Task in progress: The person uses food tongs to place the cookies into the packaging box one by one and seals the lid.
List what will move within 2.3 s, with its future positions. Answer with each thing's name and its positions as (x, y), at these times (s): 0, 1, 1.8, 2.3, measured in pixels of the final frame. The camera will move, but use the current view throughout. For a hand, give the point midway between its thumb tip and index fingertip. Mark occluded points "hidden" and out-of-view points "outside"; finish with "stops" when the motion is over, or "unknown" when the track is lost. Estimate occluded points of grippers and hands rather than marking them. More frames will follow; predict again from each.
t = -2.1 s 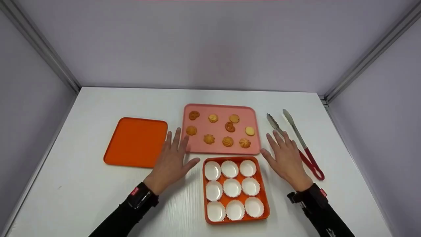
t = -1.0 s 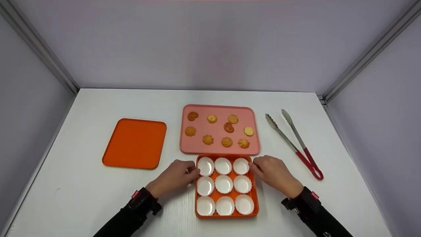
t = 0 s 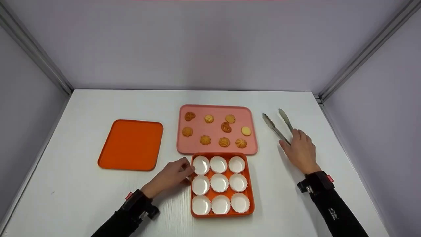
metal tongs with red handles: (295, 144) (295, 143) (282, 139) (269, 151)
right hand: (287, 136) (291, 147) (279, 141) (265, 153)

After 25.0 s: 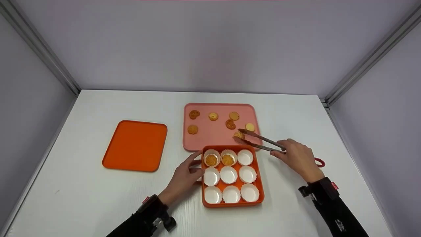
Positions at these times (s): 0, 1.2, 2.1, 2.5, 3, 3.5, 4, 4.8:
metal tongs with red handles: (280, 148) (276, 149) (281, 148) (286, 154) (292, 163) (296, 167) stops
ridged rosette cookie: (239, 136) (238, 136) (240, 134) (242, 139) (243, 152) (245, 157) stops
right hand: (274, 151) (271, 151) (275, 150) (280, 156) (284, 165) (285, 168) (283, 166) (286, 168)

